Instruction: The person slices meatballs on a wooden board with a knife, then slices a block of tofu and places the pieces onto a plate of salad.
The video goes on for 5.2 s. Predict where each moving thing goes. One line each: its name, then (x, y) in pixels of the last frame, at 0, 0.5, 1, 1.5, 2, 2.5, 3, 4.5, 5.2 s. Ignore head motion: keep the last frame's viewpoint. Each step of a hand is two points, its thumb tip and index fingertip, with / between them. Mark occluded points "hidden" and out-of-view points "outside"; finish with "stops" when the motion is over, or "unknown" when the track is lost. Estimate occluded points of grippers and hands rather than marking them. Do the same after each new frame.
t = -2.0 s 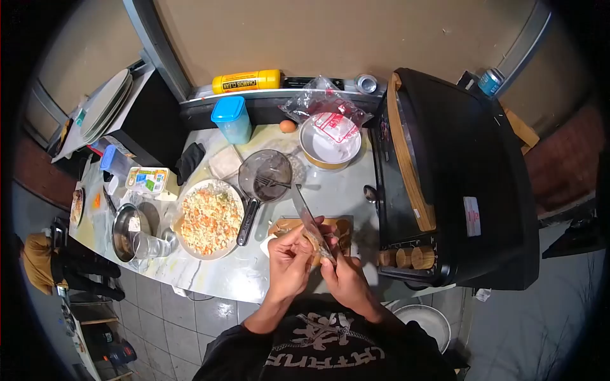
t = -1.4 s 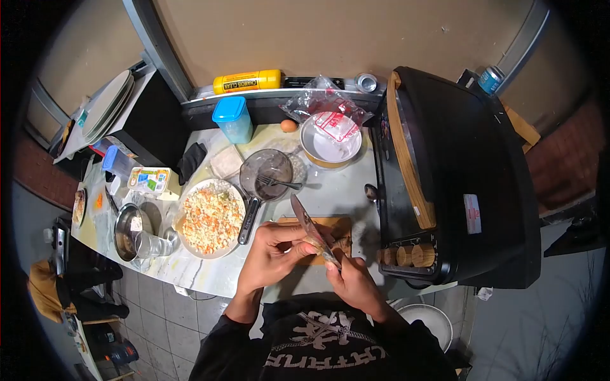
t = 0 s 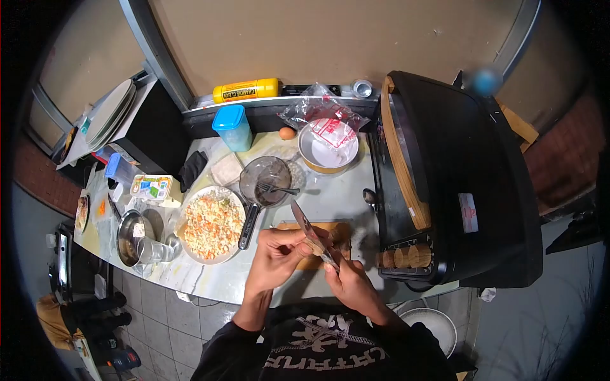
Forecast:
large kitchen knife: (316, 240) (320, 229) (315, 236) (317, 239) (311, 240) (303, 240) (303, 246) (327, 227) (332, 226)
brown meatball piece: (314, 247) (318, 236) (317, 236) (319, 239) (316, 241) (305, 247) (300, 244) (305, 229) hidden
left hand: (313, 244)/(320, 233) (309, 234)/(320, 213) (316, 228)/(319, 222) (313, 238)/(329, 230) (319, 236)/(323, 241) (302, 250)/(309, 235) (297, 245)/(303, 235) (301, 229)/(298, 227) (310, 226)/(305, 221)
right hand: (325, 268)/(325, 250) (324, 260)/(324, 254) (325, 260)/(329, 255) (324, 264)/(326, 251) (326, 264)/(327, 252) (319, 269)/(321, 275) (315, 266)/(318, 282) (335, 247)/(337, 255) (339, 248)/(341, 255)

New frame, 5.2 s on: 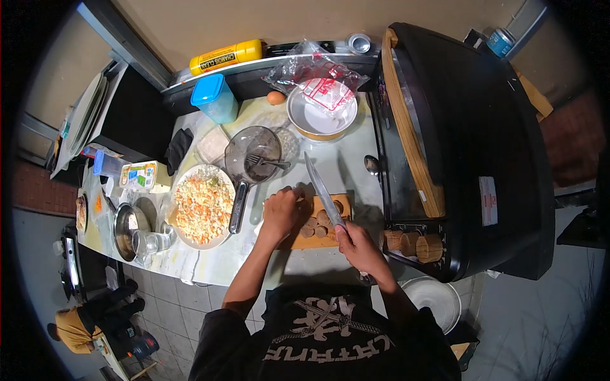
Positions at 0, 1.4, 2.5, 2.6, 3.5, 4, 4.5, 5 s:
large kitchen knife: (329, 204) (310, 218) (298, 244) (299, 244) (296, 248) (309, 239) (296, 247) (305, 247)
brown meatball piece: hidden (295, 237) (299, 254) (299, 257) (296, 263) (304, 257) (297, 263) (305, 260)
left hand: (305, 202)/(299, 196) (293, 239)/(295, 220) (302, 256)/(304, 242) (304, 258)/(307, 246) (293, 256)/(295, 247) (287, 259)/(301, 242) (290, 254)/(292, 249) (298, 261)/(300, 244)
right hand: (337, 229)/(340, 235) (315, 252)/(316, 259) (309, 271)/(316, 266) (310, 273)/(317, 266) (307, 276)/(312, 267) (310, 270)/(313, 260) (306, 274)/(314, 267) (309, 273)/(313, 265)

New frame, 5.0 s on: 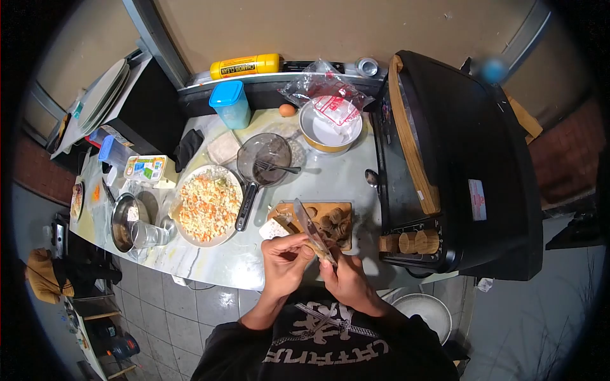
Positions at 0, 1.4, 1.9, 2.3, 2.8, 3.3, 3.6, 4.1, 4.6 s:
large kitchen knife: (316, 238) (312, 241) (319, 232) (311, 233) (300, 218) (315, 210) (328, 203) (336, 202) (338, 202)
brown meatball piece: (316, 249) (317, 249) (321, 241) (318, 243) (303, 232) (305, 222) (311, 207) hidden hidden
left hand: (311, 248)/(313, 234) (315, 246)/(318, 241) (319, 241)/(327, 226) (317, 240)/(323, 230) (298, 230)/(307, 221) (303, 219)/(304, 218) (305, 203)/(304, 202) (311, 212)/(313, 204) (310, 207)/(313, 202)
right hand: (319, 263)/(322, 255) (325, 264)/(329, 254) (325, 257)/(328, 242) (324, 260)/(324, 243) (313, 250)/(317, 259) (323, 235)/(324, 236) (334, 226)/(333, 227) (342, 225)/(340, 226) (342, 225)/(342, 226)

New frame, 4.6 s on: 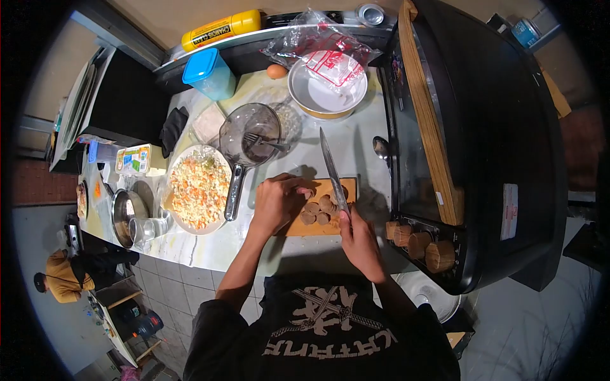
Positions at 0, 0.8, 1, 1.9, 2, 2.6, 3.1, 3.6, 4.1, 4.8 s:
large kitchen knife: (336, 186) (306, 212) (297, 225) (285, 241) (285, 242) (288, 251) (298, 241) (296, 251) (299, 243) (294, 251)
brown meatball piece: hidden (283, 228) (285, 236) (288, 248) (289, 251) (292, 258) (297, 255) (298, 261) stops
left hand: (304, 191)/(308, 185) (267, 230)/(274, 219) (278, 237)/(284, 223) (291, 251)/(288, 240) (294, 252)/(292, 243) (301, 259)/(297, 255) (303, 255)/(303, 241) (296, 259)/(298, 251) (298, 261)/(301, 244) (293, 254)/(293, 253)
right hand: (341, 214)/(343, 214) (312, 251)/(314, 252) (312, 259)/(317, 257) (307, 272)/(310, 262) (307, 272)/(311, 264) (309, 275)/(315, 266) (311, 270)/(314, 260) (310, 274)/(311, 261) (313, 271)/(311, 259) (311, 274)/(315, 267)

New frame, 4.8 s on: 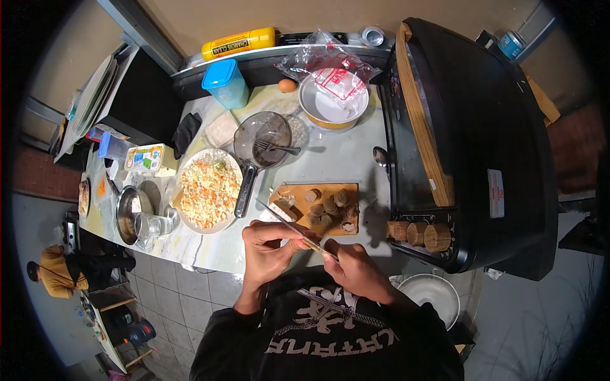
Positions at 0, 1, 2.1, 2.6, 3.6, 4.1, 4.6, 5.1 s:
large kitchen knife: (305, 237) (311, 230) (290, 249) (286, 255) (312, 210) (335, 196) (341, 195) (341, 196)
brown meatball piece: (311, 244) (314, 241) (311, 250) (307, 255) (301, 223) hidden hidden hidden
left hand: (305, 236)/(306, 235) (317, 244)/(315, 235) (305, 251)/(307, 250) (301, 251)/(300, 251) (298, 223)/(304, 214) (308, 199)/(310, 190) (313, 199)/(314, 193) (314, 203)/(315, 193)
right hand: (320, 259)/(324, 253) (322, 255)/(321, 242) (318, 268)/(321, 243) (318, 272)/(320, 254) (329, 238)/(333, 248) (345, 226)/(345, 237) stops

